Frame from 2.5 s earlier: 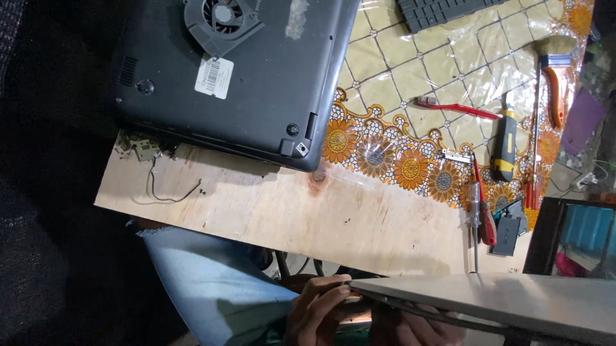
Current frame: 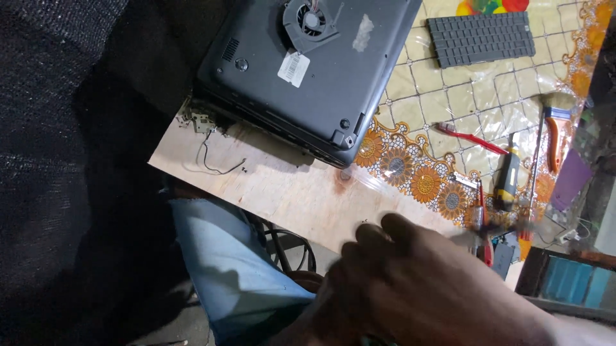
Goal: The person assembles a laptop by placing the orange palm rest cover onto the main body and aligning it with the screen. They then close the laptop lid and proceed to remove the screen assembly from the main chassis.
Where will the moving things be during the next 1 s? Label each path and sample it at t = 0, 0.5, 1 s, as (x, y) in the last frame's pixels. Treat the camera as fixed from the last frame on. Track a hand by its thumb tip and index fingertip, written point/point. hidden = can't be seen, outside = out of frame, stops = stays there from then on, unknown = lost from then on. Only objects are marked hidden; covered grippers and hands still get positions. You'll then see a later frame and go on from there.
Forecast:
black plastic bezel strip: (486, 233) (390, 216) (460, 289)
right hand: (358, 297)/(355, 289) (327, 240)/(335, 249) outside/(373, 333)

